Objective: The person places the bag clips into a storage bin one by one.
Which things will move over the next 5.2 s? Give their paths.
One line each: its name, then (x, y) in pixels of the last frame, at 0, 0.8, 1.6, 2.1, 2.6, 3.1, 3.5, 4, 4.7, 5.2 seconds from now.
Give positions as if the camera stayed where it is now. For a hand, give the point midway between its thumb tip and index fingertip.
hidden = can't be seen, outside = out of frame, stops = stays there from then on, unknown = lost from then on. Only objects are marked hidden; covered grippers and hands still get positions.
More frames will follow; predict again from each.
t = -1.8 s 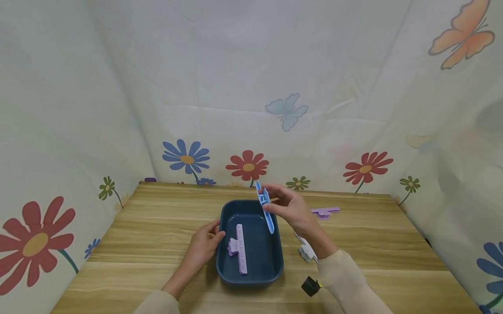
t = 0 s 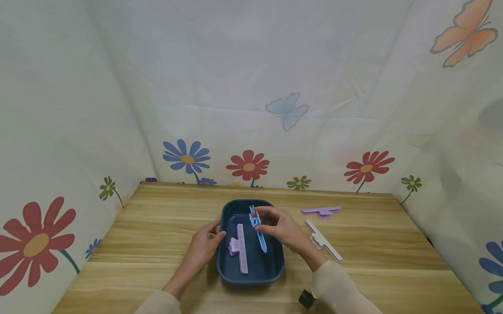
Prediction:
blue bag clip: (258, 228) (257, 234) (256, 245) stops
right hand: (250, 217) (249, 226) (249, 231) (248, 227) (248, 214) (247, 194) (246, 189) (254, 190) (278, 188) (294, 189)

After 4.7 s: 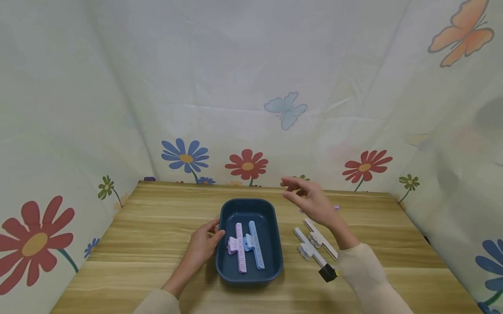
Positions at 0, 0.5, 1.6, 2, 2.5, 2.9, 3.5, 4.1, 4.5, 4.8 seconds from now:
right hand: (277, 187) (293, 188) (330, 192) (337, 191) (337, 191) (333, 195) (325, 201) (319, 208) (317, 210) (316, 215)

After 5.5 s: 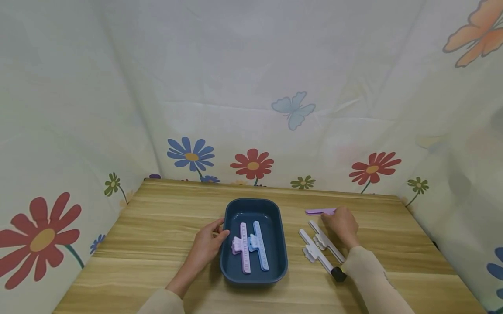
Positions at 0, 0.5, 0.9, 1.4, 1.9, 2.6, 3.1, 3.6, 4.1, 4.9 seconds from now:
purple bag clip: (325, 211) (327, 212) (330, 210) (335, 205) (337, 199) (343, 185) (345, 178) (337, 181) (326, 185) (307, 194)
right hand: (321, 218) (322, 214) (325, 207) (329, 199) (332, 191) (338, 178) (340, 171) (332, 173) (321, 178) (299, 186)

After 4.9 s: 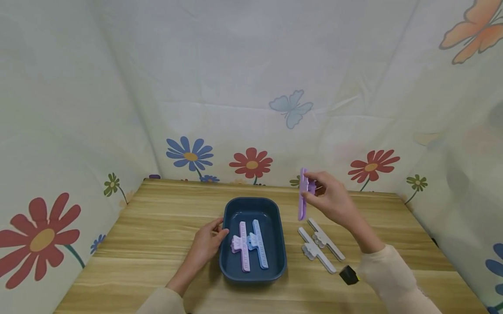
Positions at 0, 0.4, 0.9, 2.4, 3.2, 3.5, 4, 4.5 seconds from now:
purple bag clip: (304, 192) (293, 198) (279, 204) (272, 208) (274, 217) (274, 222) (274, 230) (264, 240)
right hand: (297, 184) (285, 190) (270, 195) (263, 198) (265, 208) (265, 213) (264, 220) (266, 225)

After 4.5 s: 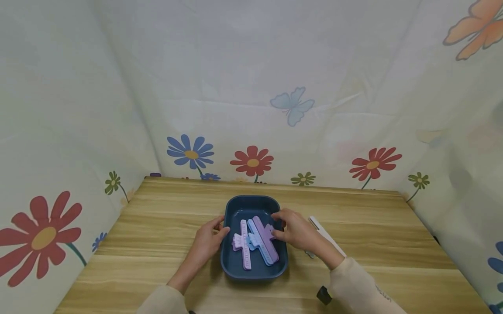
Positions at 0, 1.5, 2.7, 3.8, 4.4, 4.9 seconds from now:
right hand: (267, 223) (271, 209) (300, 181) (325, 179) (328, 184) (323, 198)

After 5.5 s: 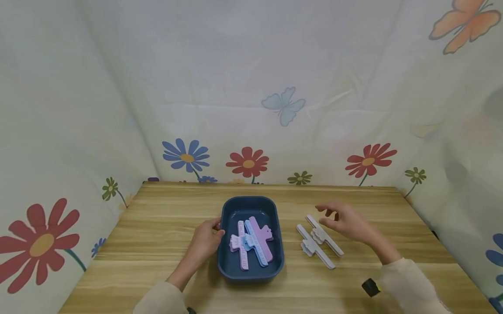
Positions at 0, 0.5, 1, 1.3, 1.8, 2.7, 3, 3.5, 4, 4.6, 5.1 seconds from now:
white bag clip: (324, 235) (324, 235) (323, 235) (323, 235) (323, 235) (322, 235) (322, 235) (325, 230) (328, 219) (331, 205) (330, 193)
right hand: (312, 213) (308, 226) (306, 232) (305, 234) (306, 233) (307, 233) (307, 231) (312, 220) (317, 210) (321, 195) (322, 183)

